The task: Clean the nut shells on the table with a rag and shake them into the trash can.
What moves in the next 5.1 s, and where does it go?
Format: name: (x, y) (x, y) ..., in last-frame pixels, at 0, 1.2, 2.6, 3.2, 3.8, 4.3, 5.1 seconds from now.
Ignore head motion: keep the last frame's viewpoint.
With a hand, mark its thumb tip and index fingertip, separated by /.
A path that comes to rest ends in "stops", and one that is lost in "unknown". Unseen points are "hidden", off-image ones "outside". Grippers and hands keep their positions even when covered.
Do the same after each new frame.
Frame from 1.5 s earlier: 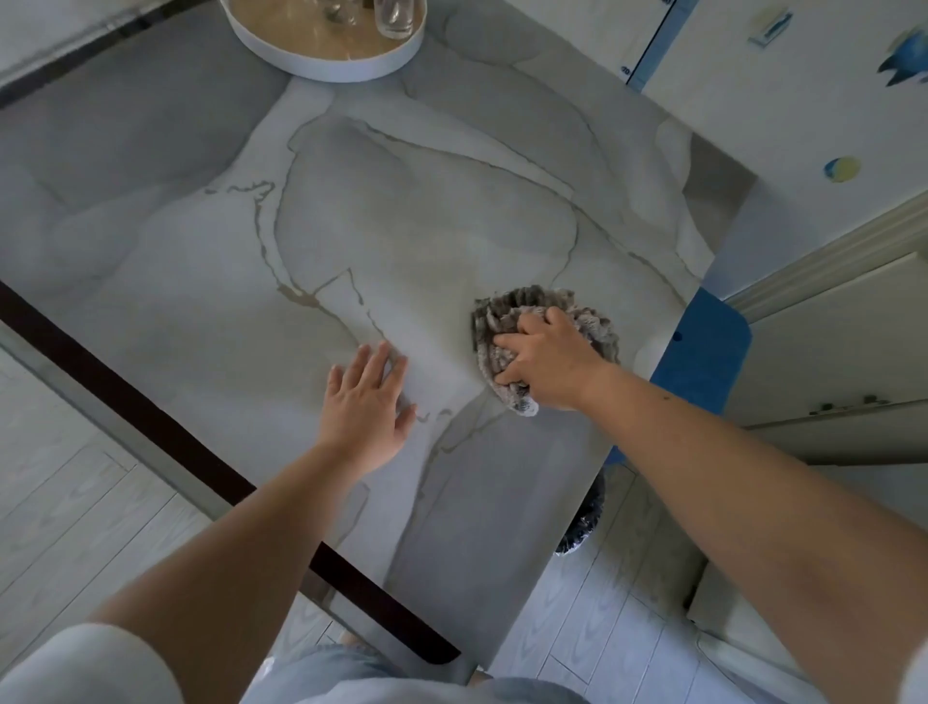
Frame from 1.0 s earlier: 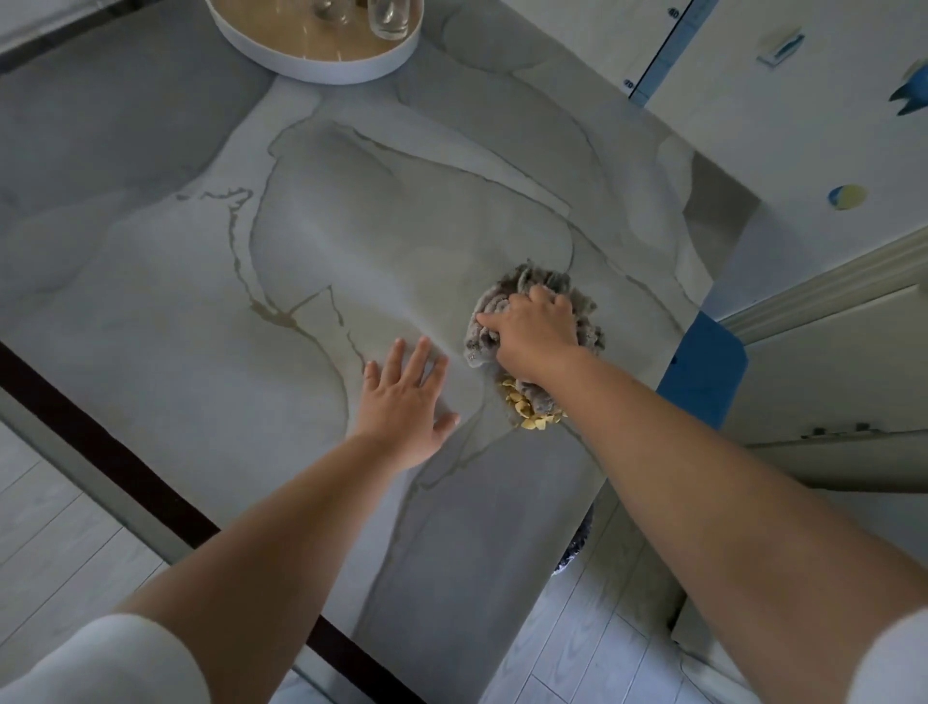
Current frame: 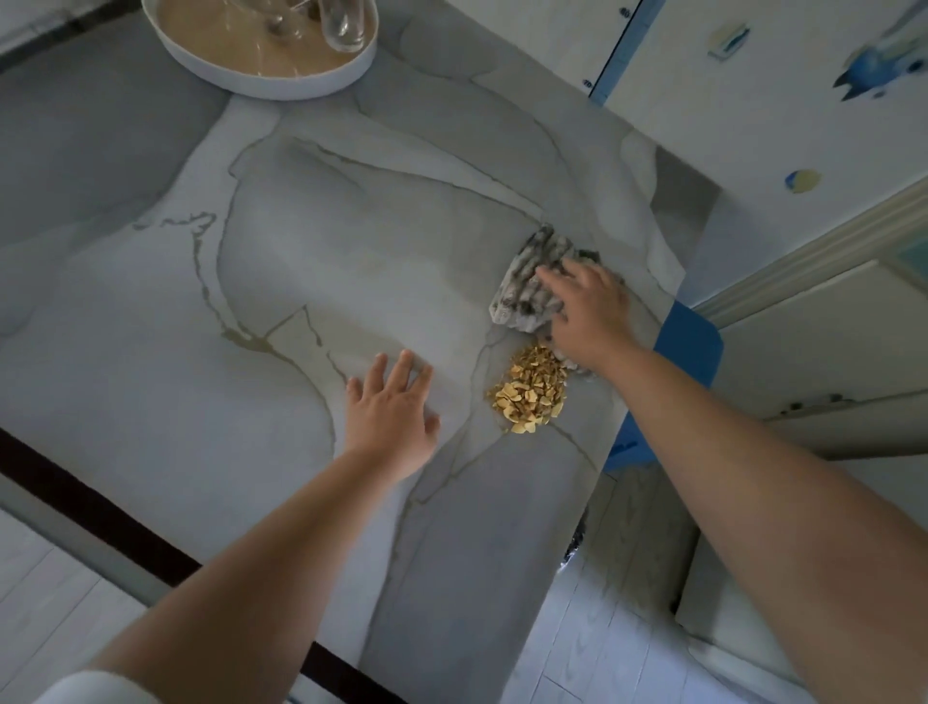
grey stained rag: (548, 290) (569, 308) (569, 308) (569, 308) (558, 301) (516, 316) (550, 423)
trash can with plastic liner: (574, 543) (609, 539) (635, 555) (648, 551) (622, 501) (625, 505) (627, 516)
pile of yellow nut shells: (529, 388) (529, 388) (529, 388) (529, 388) (529, 388) (527, 400) (606, 486)
left hand: (437, 406)/(428, 356) (601, 525)/(598, 528) (553, 595)/(547, 576) (559, 597)/(543, 574) (542, 567)/(527, 560) (543, 565)/(528, 556) (537, 567)/(536, 574)
right hand: (562, 313)/(541, 260) (663, 509)/(646, 491) (710, 547)/(696, 518) (719, 479)/(721, 439) (544, 316)/(541, 258) (503, 342)/(479, 304) (571, 451)/(528, 463)

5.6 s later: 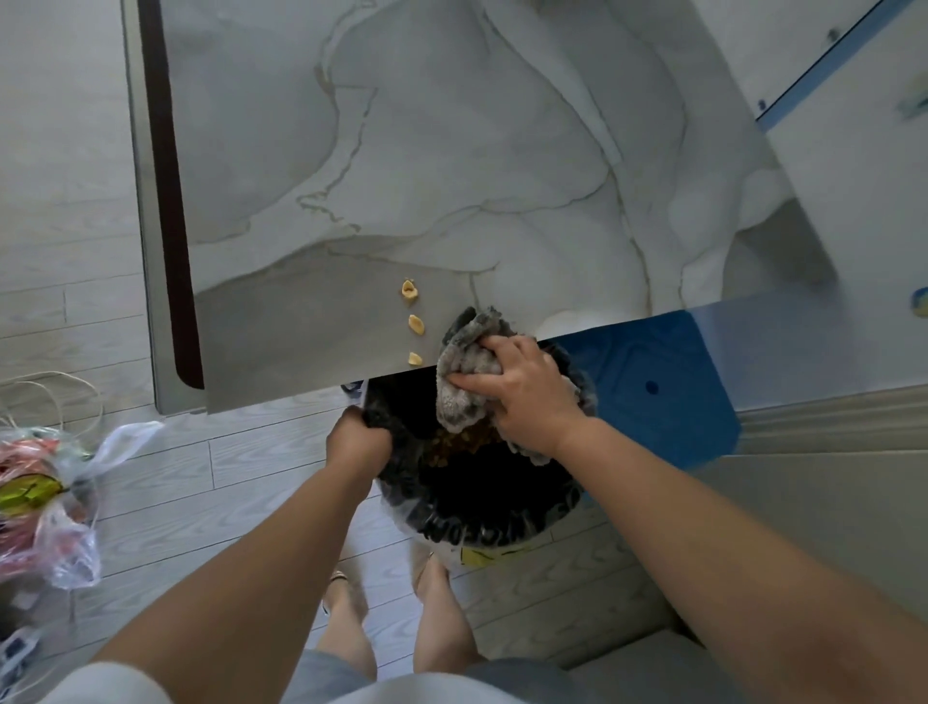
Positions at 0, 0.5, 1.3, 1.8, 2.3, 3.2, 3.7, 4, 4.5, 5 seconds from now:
grey stained rag: (481, 377) (483, 397) (494, 390) (560, 321) (577, 284) (428, 348) (450, 444) (472, 402) (539, 266) (424, 267)
trash can with plastic liner: (478, 453) (473, 458) (474, 457) (479, 447) (484, 443) (450, 452) (453, 465) (460, 469) (477, 442) (454, 452)
pile of yellow nut shells: (458, 444) (438, 459) (451, 454) (462, 435) (465, 416) (426, 425) (436, 442) (443, 453) (462, 415) (433, 418)
left hand: (376, 432)/(374, 426) (371, 437)/(370, 429) (375, 434)/(375, 428) (377, 424)/(377, 419) (379, 414)/(378, 412) (335, 439)/(335, 434) (348, 445)/(348, 439) (359, 441)/(360, 436) (370, 424)/(373, 415) (341, 437)/(345, 430)
right hand: (490, 400)/(450, 369) (491, 439)/(460, 396) (513, 424)/(474, 389) (572, 333)/(553, 287) (562, 263)/(560, 236) (421, 332)/(392, 339) (451, 434)/(423, 431) (482, 385)/(451, 375) (538, 250)/(527, 236) (416, 251)/(398, 254)

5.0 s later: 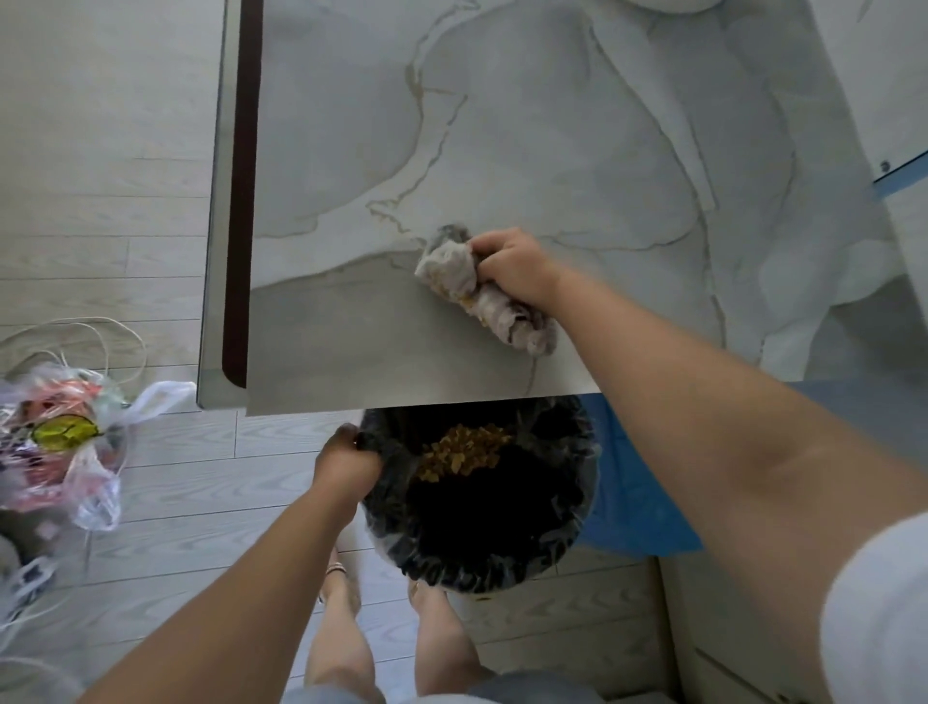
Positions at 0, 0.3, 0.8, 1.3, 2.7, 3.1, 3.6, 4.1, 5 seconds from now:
grey stained rag: (481, 293) (484, 370) (510, 501) (473, 577) (477, 512) (475, 514) (472, 502) (473, 495) (473, 511)
trash can with plastic liner: (478, 486) (486, 488) (496, 504) (454, 555) (459, 498) stops
pile of yellow nut shells: (464, 450) (471, 456) (442, 498) (406, 548) (428, 505) (409, 517) stops
left hand: (368, 455)/(373, 448) (381, 452)/(384, 445) (397, 472)/(401, 463) (375, 473)/(378, 472) (444, 439)/(452, 434) (467, 466)/(487, 441) (478, 504)/(494, 488) (469, 502)/(489, 489) (481, 517)/(490, 499)
right hand: (479, 282)/(459, 279) (488, 362)/(462, 355) (515, 485)/(491, 469) (489, 566)/(484, 531) (492, 511)/(482, 510) (488, 515)/(485, 507) (489, 499)/(481, 491) (485, 503)/(487, 487) (502, 503)/(495, 504)

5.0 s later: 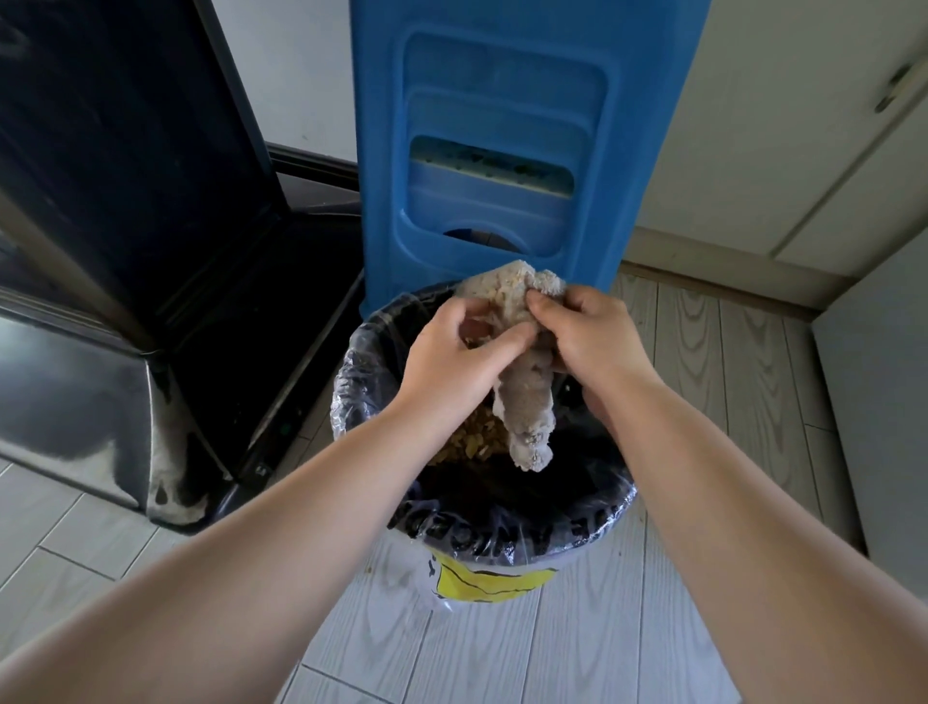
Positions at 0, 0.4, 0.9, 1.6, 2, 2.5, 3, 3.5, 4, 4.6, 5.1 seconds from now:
grey stained rag: (519, 356) (533, 361) (528, 366) (536, 364) (534, 379) (550, 375) (543, 376) (539, 376) (547, 375) (540, 372) (537, 381)
left hand: (537, 323)/(508, 308) (482, 339)/(489, 333) (518, 331)/(503, 313) (450, 338)/(456, 316) (508, 344)/(502, 333) (470, 357)/(477, 331) (483, 359)/(487, 354) (515, 330)/(508, 343) (472, 334)/(474, 335) (490, 354)/(502, 338) (479, 343)/(499, 339)
right hand: (525, 287)/(521, 296) (539, 302)/(531, 300) (555, 318)/(535, 292) (546, 333)/(551, 300) (554, 346)/(537, 307) (570, 343)/(565, 315) (572, 350)/(569, 325) (569, 345)/(562, 321) (567, 344)/(565, 323) (554, 340)/(543, 309) (549, 349)/(536, 316)

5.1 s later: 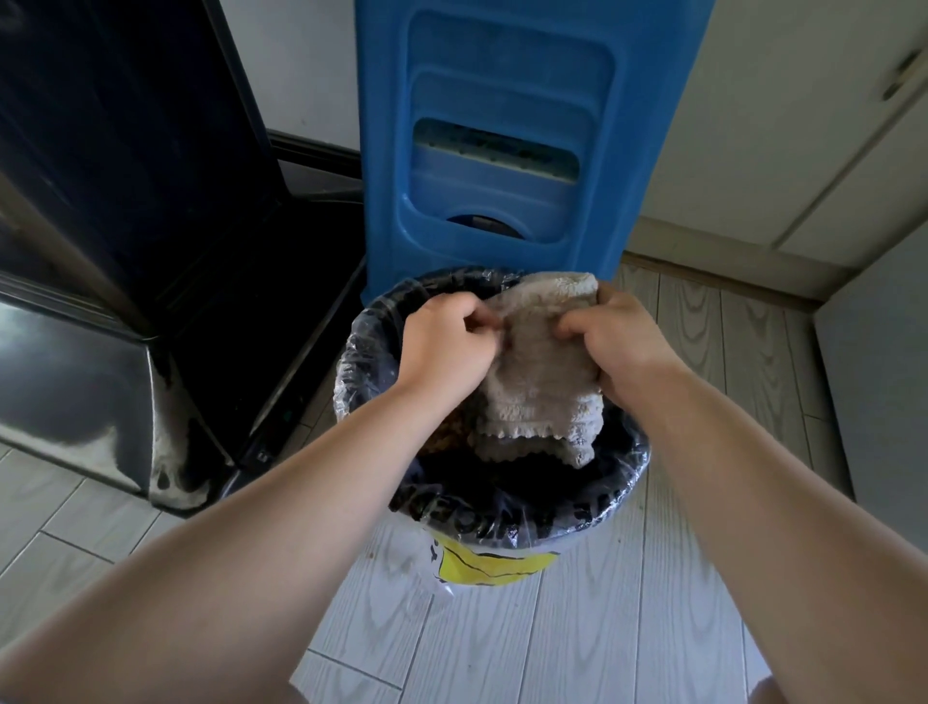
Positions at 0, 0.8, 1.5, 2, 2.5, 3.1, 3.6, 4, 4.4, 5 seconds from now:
grey stained rag: (541, 366) (533, 375) (551, 339) (533, 333) (470, 350) (468, 339) (494, 350) (523, 282) (525, 299) (511, 281)
left hand: (483, 326)/(503, 323) (510, 321)/(518, 303) (487, 328)/(461, 326) (469, 300)/(478, 292) (490, 277)/(484, 284) (469, 276)/(468, 269) (502, 274)/(511, 265) (521, 291)/(502, 294) (466, 220)/(426, 261) (438, 198)/(441, 206)
right hand: (554, 334)/(540, 300) (521, 344)/(517, 297) (593, 309)/(585, 260) (587, 329)/(584, 290) (477, 313)/(481, 253) (517, 330)/(516, 315) (532, 276)/(525, 256) (588, 177)/(585, 181) (625, 218)/(642, 220) (673, 192)/(667, 197)

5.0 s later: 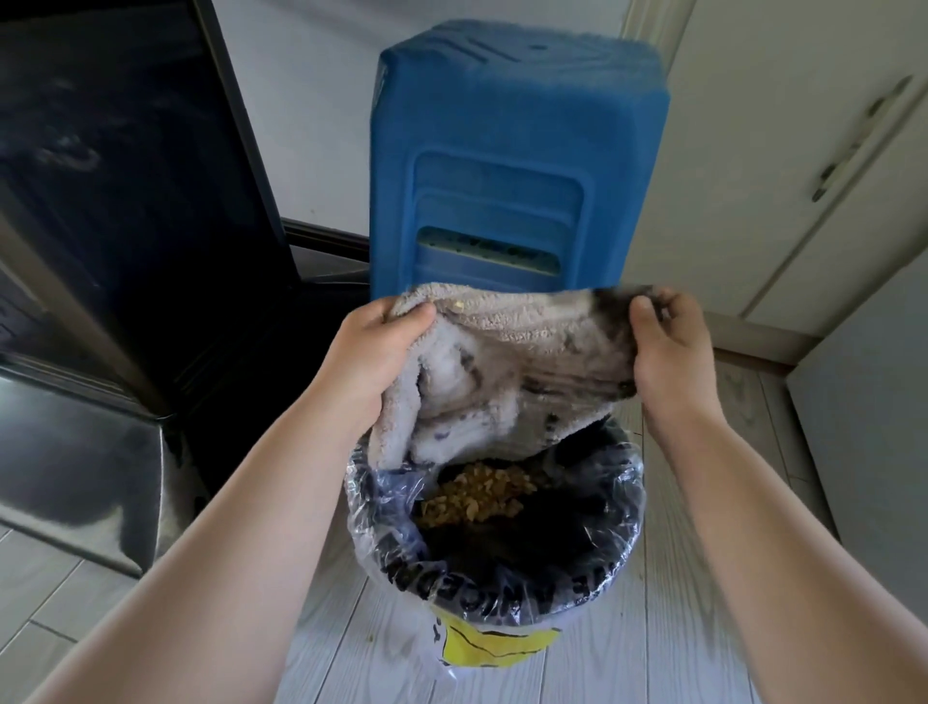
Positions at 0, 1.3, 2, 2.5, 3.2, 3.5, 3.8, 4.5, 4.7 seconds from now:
grey stained rag: (505, 370) (517, 419) (504, 382) (511, 401) (505, 372) (506, 382) (506, 393) (521, 346) (507, 390)
left hand: (441, 303)/(444, 310) (413, 334)/(402, 341) (446, 305)/(429, 316) (437, 344)/(418, 333) (413, 334)/(410, 317) (411, 344)/(402, 329) (409, 339)/(402, 329) (382, 291)/(402, 290) (406, 329)/(414, 329)
right hand: (637, 296)/(633, 300) (602, 353)/(606, 366) (610, 315)/(595, 306) (588, 345)/(602, 350) (621, 351)/(622, 340) (633, 344)/(629, 331) (648, 349)/(654, 349) (651, 290)/(636, 290) (617, 327)/(612, 323)

